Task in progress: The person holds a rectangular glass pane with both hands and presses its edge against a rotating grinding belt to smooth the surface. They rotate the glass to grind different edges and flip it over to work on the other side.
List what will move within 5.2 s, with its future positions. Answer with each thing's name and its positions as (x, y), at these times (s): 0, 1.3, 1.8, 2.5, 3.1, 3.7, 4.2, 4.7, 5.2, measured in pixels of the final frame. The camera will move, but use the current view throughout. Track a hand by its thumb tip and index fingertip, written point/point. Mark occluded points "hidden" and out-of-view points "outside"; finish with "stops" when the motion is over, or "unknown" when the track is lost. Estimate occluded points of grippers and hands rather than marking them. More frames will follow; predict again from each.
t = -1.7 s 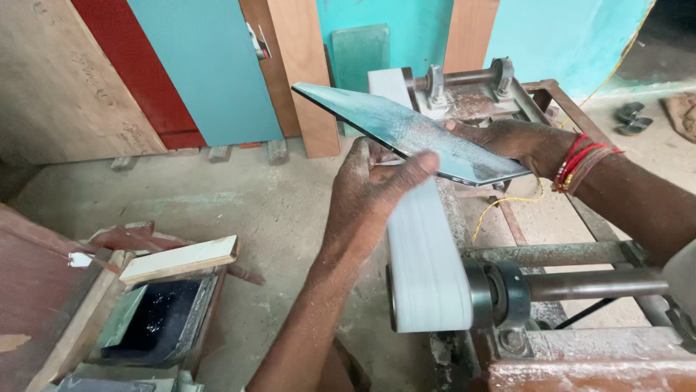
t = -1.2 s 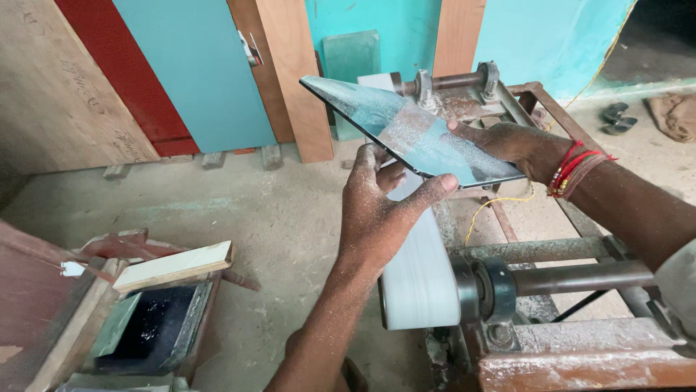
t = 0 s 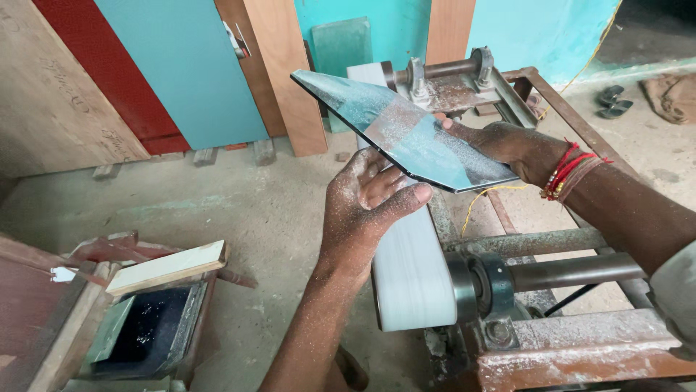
mirrored glass pane with clipped corners: (402, 128) (396, 103) (362, 93) (366, 93) (388, 89) (426, 85) (438, 107) (380, 92) (363, 95)
left hand: (425, 195)/(402, 144) (359, 157)/(364, 163) (373, 188)/(362, 182) (373, 191)/(362, 181) (374, 183)/(357, 173) (371, 163)/(364, 149) (379, 171)/(374, 162) (334, 125)/(330, 128) (335, 111)/(318, 112)
right hand: (443, 122)/(450, 163) (456, 102)/(460, 132) (437, 95)/(484, 91) (449, 108)/(480, 110) (466, 112)/(486, 97) (514, 57)/(498, 64) (539, 43)/(537, 57) (437, 119)/(443, 128) (395, 106)/(397, 104)

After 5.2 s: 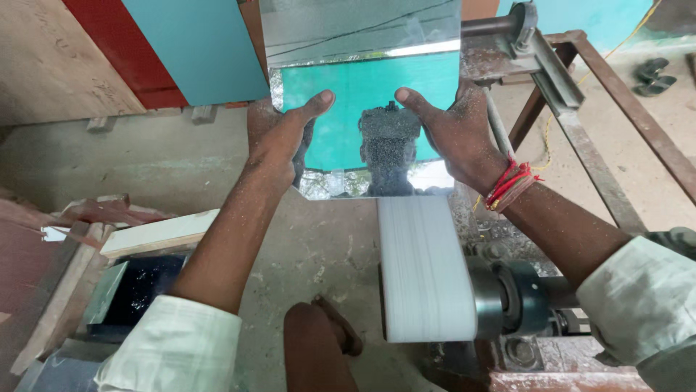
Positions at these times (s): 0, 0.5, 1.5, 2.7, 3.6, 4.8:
mirrored glass pane with clipped corners: (364, 78) (348, 87) (348, 96) (357, 105) (392, 107) (415, 105)
left hand: (331, 98)/(311, 97) (315, 106)/(282, 90) (314, 114)/(296, 107) (321, 122)/(311, 117) (357, 120)/(341, 114) (379, 120)/(360, 115)
right hand: (402, 94)/(405, 91) (399, 78)/(412, 117) (411, 89)/(412, 109) (422, 95)/(422, 124) (457, 96)/(460, 126) (481, 92)/(483, 122)

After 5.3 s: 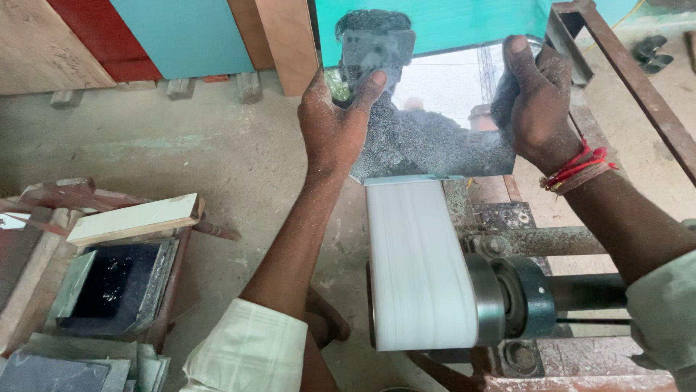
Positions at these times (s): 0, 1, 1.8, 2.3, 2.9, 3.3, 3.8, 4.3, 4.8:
mirrored glass pane with clipped corners: (431, 57) (350, 70) (409, 85) (449, 67) (393, 61) (353, 59) (388, 63) (460, 71) (381, 76)
left hand: (382, 78)/(361, 71) (300, 82)/(289, 69) (365, 104)/(346, 109) (396, 86)/(360, 87) (328, 72)/(310, 75) (288, 72)/(275, 59) (326, 77)/(320, 66) (401, 84)/(377, 88) (323, 85)/(301, 93)
right hand: (520, 41)/(512, 92) (426, 51)/(434, 88) (472, 76)/(461, 105) (523, 53)/(515, 93) (482, 55)/(473, 110) (442, 53)/(442, 91) (481, 56)/(476, 101) (540, 56)/(528, 93) (455, 63)/(446, 96)

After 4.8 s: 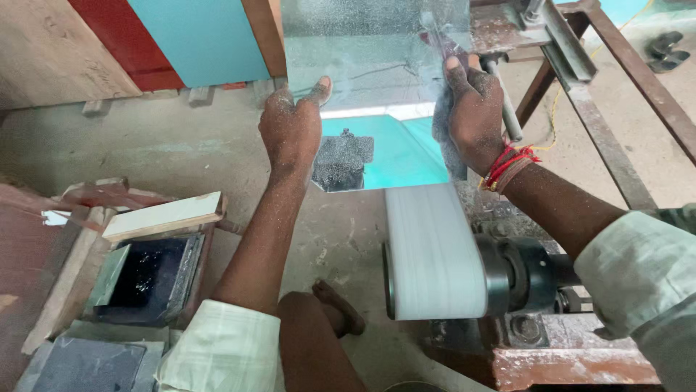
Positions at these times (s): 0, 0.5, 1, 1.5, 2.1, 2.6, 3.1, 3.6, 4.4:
mirrored glass pane with clipped corners: (381, 72) (317, 81) (339, 29) (447, 49) (436, 88) (434, 94) (406, 87) (392, 73) (449, 74)
left hand: (325, 82)/(305, 92) (269, 105)/(271, 88) (331, 61)/(320, 33) (419, 114)/(406, 52) (359, 94)/(325, 53) (353, 115)/(325, 73) (341, 72)/(335, 67) (338, 79)/(326, 75) (389, 54)/(345, 54)
right hand: (452, 56)/(444, 88) (402, 39)/(418, 85) (355, 48)/outside (496, 29)/(485, 16) (524, 45)/(504, 30) (509, 33)/(489, 29) (496, 9)/(497, 1) (441, 46)/(445, 46) (499, 46)/(496, 42)

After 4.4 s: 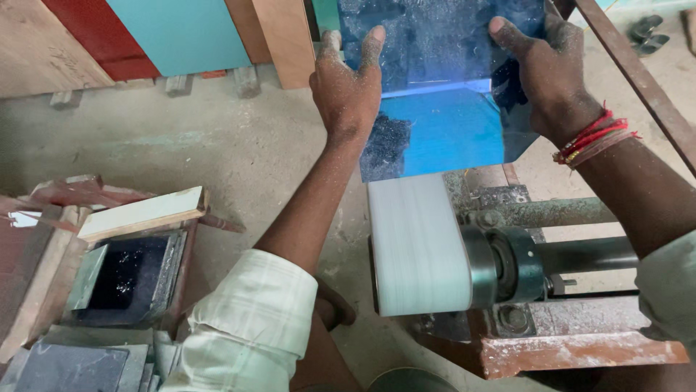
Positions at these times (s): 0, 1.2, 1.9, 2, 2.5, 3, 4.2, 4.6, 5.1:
mirrored glass pane with clipped corners: (444, 57) (451, 57) (428, 55) (422, 55) (398, 55) (369, 57) (414, 46) (438, 48) (456, 39)
left hand: (380, 35)/(334, 35) (386, 29)/(349, 25) (366, 32)/(325, 28) (358, 31)/(324, 28) (334, 31)/(312, 49) (301, 29)/(284, 41) (360, 39)/(327, 42) (383, 41)/(346, 45) (396, 20)/(357, 24)
right hand: (495, 26)/(492, 22) (508, 23)/(507, 18) (490, 25)/(492, 17) (487, 26)/(491, 22) (461, 36)/(459, 26) (430, 37)/(424, 22) (472, 44)/(467, 41) (496, 38)/(492, 33) (519, 19)/(512, 12)

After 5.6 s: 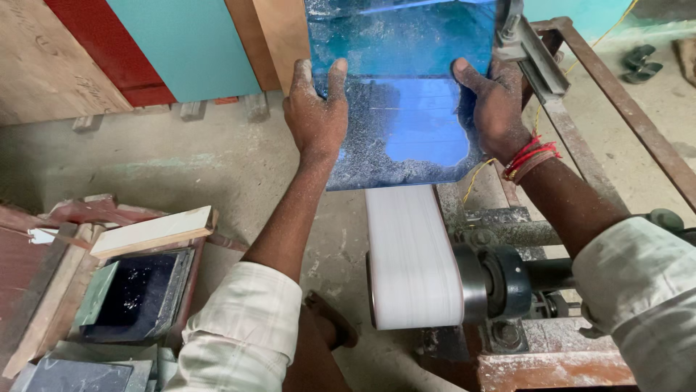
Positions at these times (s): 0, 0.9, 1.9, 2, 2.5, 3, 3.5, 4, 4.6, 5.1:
mirrored glass pane with clipped corners: (400, 76) (389, 74) (401, 99) (392, 101) (348, 95) (396, 85) (449, 79) (429, 96) (414, 65) (420, 64)
left hand: (343, 61)/(313, 62) (325, 65)/(305, 69) (346, 93)/(325, 97) (337, 96)/(313, 101) (287, 80)/(263, 86) (333, 77)/(316, 83) (382, 65)/(357, 63) (371, 73)/(358, 79) (321, 103)/(330, 97) (320, 108)/(345, 102)
right hand: (460, 61)/(458, 69) (451, 65)/(453, 53) (455, 85)/(449, 90) (444, 87)/(439, 89) (403, 80)/(408, 93) (458, 68)/(458, 79) (518, 67)/(512, 49) (497, 48)/(485, 45) (511, 38)/(480, 35) (535, 45)/(486, 34)

